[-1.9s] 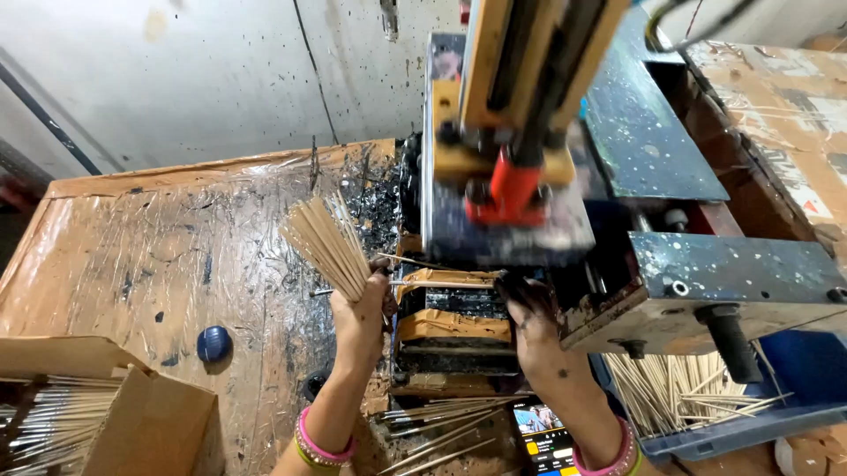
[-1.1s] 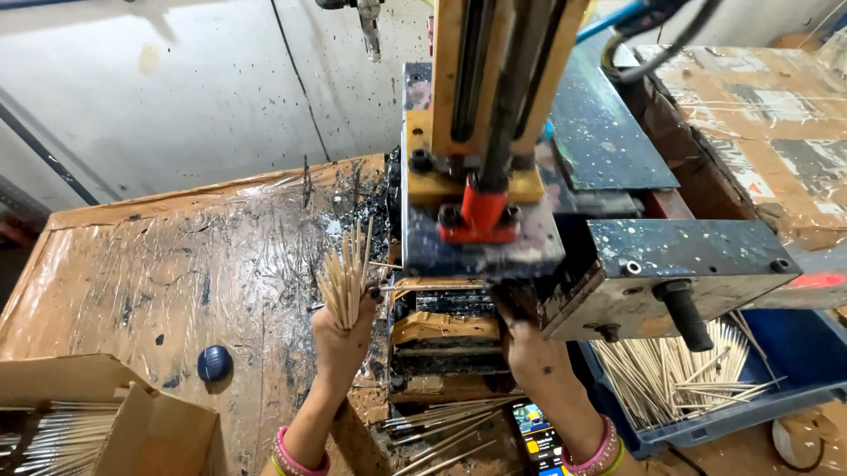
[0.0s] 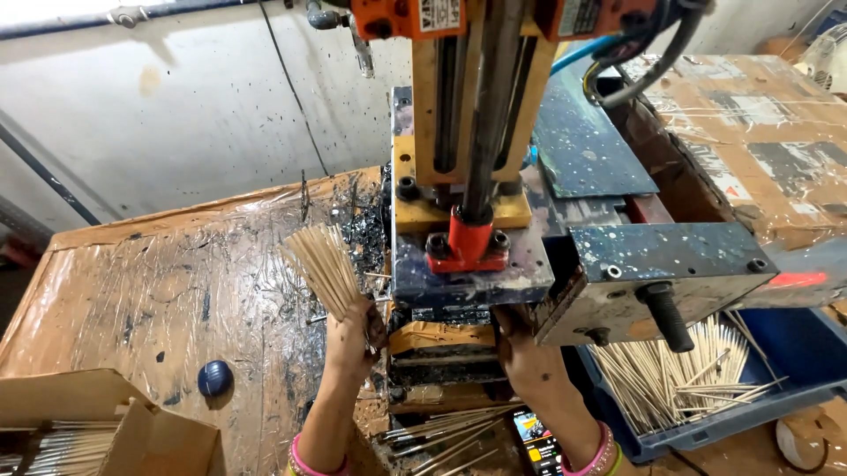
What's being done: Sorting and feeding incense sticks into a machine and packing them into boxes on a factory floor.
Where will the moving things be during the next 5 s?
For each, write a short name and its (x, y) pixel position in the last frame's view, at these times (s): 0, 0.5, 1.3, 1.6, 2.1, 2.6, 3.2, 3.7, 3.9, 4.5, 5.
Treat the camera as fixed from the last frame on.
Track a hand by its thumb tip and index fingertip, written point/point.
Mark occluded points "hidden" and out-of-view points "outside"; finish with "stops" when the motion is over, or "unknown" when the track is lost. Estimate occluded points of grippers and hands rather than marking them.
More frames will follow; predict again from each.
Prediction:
bundle of thin wooden sticks: (326, 271) (326, 273) (323, 277) (323, 275) (323, 275) (340, 299) (331, 264) (329, 264) (327, 264) (320, 280) (322, 277)
right hand: (510, 333)/(497, 307) (509, 332)/(501, 313) (504, 329)/(492, 297) (509, 329)/(493, 296) (506, 330)/(501, 315) (514, 327)/(504, 309) (514, 324)/(487, 295) (501, 328)/(489, 293) (503, 327)/(494, 305) (507, 324)/(488, 291) (509, 322)/(488, 292)

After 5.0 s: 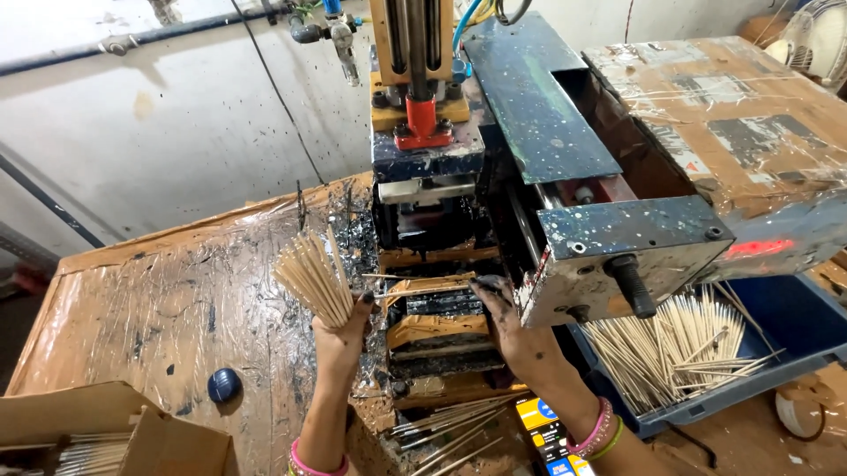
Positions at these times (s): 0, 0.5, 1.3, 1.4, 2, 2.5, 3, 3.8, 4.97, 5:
bundle of thin wooden sticks: (318, 282) (318, 279) (316, 278) (315, 279) (316, 279) (316, 280) (295, 335) (326, 297) (304, 323) (292, 331)
thin wooden stick with metal tip: (423, 291) (423, 291) (421, 290) (423, 292) (423, 291) (415, 313) (407, 336) (469, 462) stops
thin wooden stick: hidden hidden hidden hidden hidden hidden hidden (425, 323) (475, 324) (504, 327)
left hand: (364, 303)/(370, 303) (366, 302)/(369, 314) (364, 301)/(369, 309) (364, 301)/(365, 316) (364, 301)/(364, 307) (357, 299)/(360, 304) (347, 351)/(343, 331) (366, 326)/(372, 331) (349, 347)/(344, 329) (343, 357)/(337, 337)
right hand: (502, 313)/(478, 284) (501, 313)/(484, 290) (501, 312)/(486, 286) (507, 319)/(481, 288) (500, 322)/(480, 289) (504, 324)/(486, 296) (502, 345)/(483, 326) (498, 332)/(474, 320) (552, 346)/(543, 329) (575, 353)/(567, 337)

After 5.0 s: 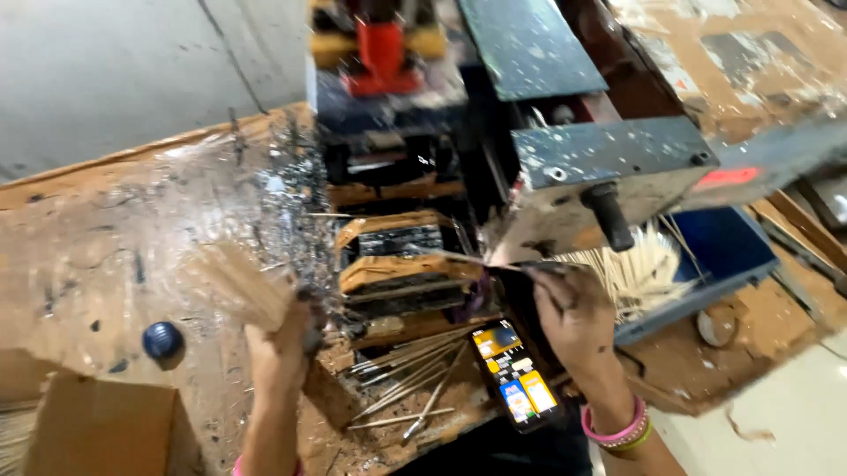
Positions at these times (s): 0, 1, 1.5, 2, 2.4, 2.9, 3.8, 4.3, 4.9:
bundle of thin wooden sticks: (241, 284) (274, 210) (285, 224) (311, 287) (331, 339) (272, 213) (281, 358) (264, 239) (274, 214)
thin wooden stick: hidden hidden hidden hidden hidden hidden (354, 321) (388, 260) (387, 257)
left hand: (302, 306)/(293, 287) (328, 233)/(335, 230) (331, 256)/(331, 260) unknown
right hand: (540, 282)/(533, 268) (468, 254)/(454, 235) (466, 239)/(459, 214) (558, 317)/(559, 291) (480, 313)/(472, 300) (474, 257)/(454, 236) (575, 321)/(573, 297) (466, 270)/(441, 252) (478, 263)/(469, 251)

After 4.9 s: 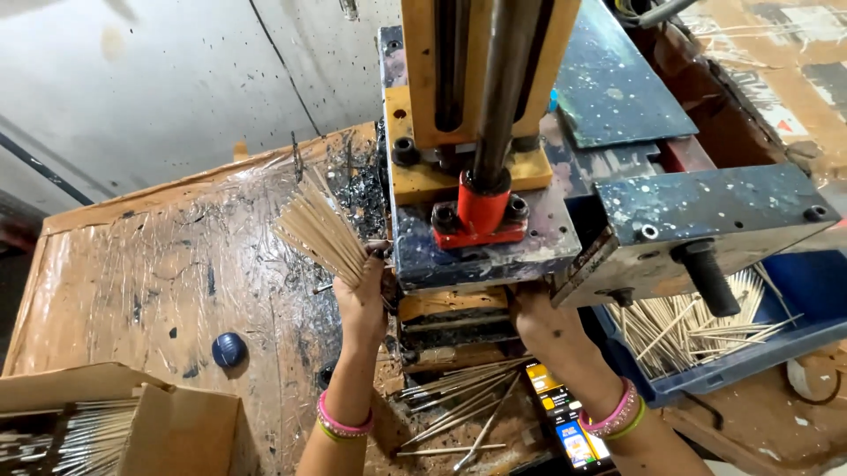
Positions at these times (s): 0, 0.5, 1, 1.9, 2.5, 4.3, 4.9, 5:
bundle of thin wooden sticks: (326, 235) (315, 281) (386, 391) (327, 236) (418, 394) hidden (346, 237) (346, 234)
thin wooden stick: hidden hidden hidden hidden hidden (510, 373) (452, 260) hidden
left hand: (378, 259)/(385, 253) (366, 297)/(371, 285) (405, 404)/(413, 398) (373, 264)/(377, 266) (431, 405)/(437, 391) (407, 373)/(410, 374) (391, 258)/(400, 251) (390, 259)/(394, 262)
right hand: (528, 298)/(519, 285) (522, 302)/(504, 277) (576, 388)/(571, 357) (502, 284)/(490, 264) (584, 395)/(588, 356) (535, 374)/(522, 356) (523, 280)/(505, 259) (532, 296)/(511, 265)

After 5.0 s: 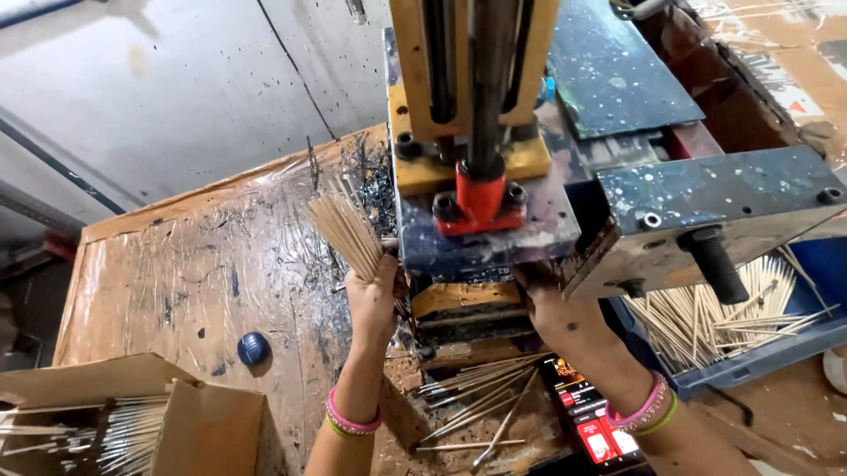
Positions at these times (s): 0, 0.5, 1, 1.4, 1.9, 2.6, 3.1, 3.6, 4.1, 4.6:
bundle of thin wooden sticks: (347, 233) (341, 262) (376, 434) (335, 284) (347, 230) (301, 351) (384, 332) (341, 230) (342, 244) (371, 380)
thin wooden stick: hidden hidden (423, 402) (447, 296) (527, 307) (656, 324) hidden hidden hidden hidden
left hand: (390, 256)/(394, 259) (381, 287)/(387, 299) (445, 418)/(449, 409) (384, 301)/(394, 297) (392, 254)/(396, 260) (350, 355)/(355, 353) (416, 355)/(421, 353) (389, 253)/(382, 267) (385, 266)/(388, 271) (415, 380)/(419, 380)
right hand: (534, 291)/(512, 260) (529, 283)/(519, 253) (591, 377)/(594, 347) (514, 308)/(493, 288) (530, 294)/(512, 262) (643, 324)/(641, 302) (544, 343)/(536, 326) (522, 281)/(506, 254) (506, 262)/(510, 250) (649, 366)/(652, 333)

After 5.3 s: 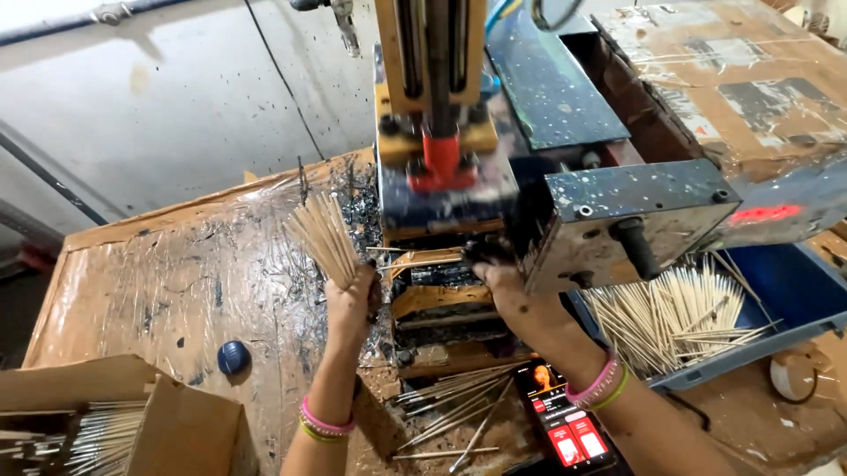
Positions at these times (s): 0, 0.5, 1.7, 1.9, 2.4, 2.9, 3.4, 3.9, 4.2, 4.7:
bundle of thin wooden sticks: (326, 241) (320, 241) (329, 240) (330, 225) (326, 237) (424, 380) (317, 244) (330, 239) (343, 241) (387, 384)
thin wooden stick: hidden hidden hidden hidden hidden (494, 364) (421, 260) hidden hidden hidden
left hand: (368, 270)/(369, 281) (358, 268)/(359, 283) (366, 274)/(367, 289) (370, 251)/(374, 265) (364, 259)/(371, 270) (444, 391)/(448, 381) (364, 268)/(367, 283) (367, 251)/(373, 271) (375, 268)/(380, 285) (428, 391)/(430, 379)
right hand: (496, 276)/(482, 262) (496, 291)/(483, 263) (498, 288)/(470, 266) (503, 282)/(483, 256) (489, 265)/(487, 258) (579, 376)/(579, 344) (488, 273)/(466, 256) (504, 282)/(498, 271) (506, 265)/(501, 251) (556, 354)/(558, 321)

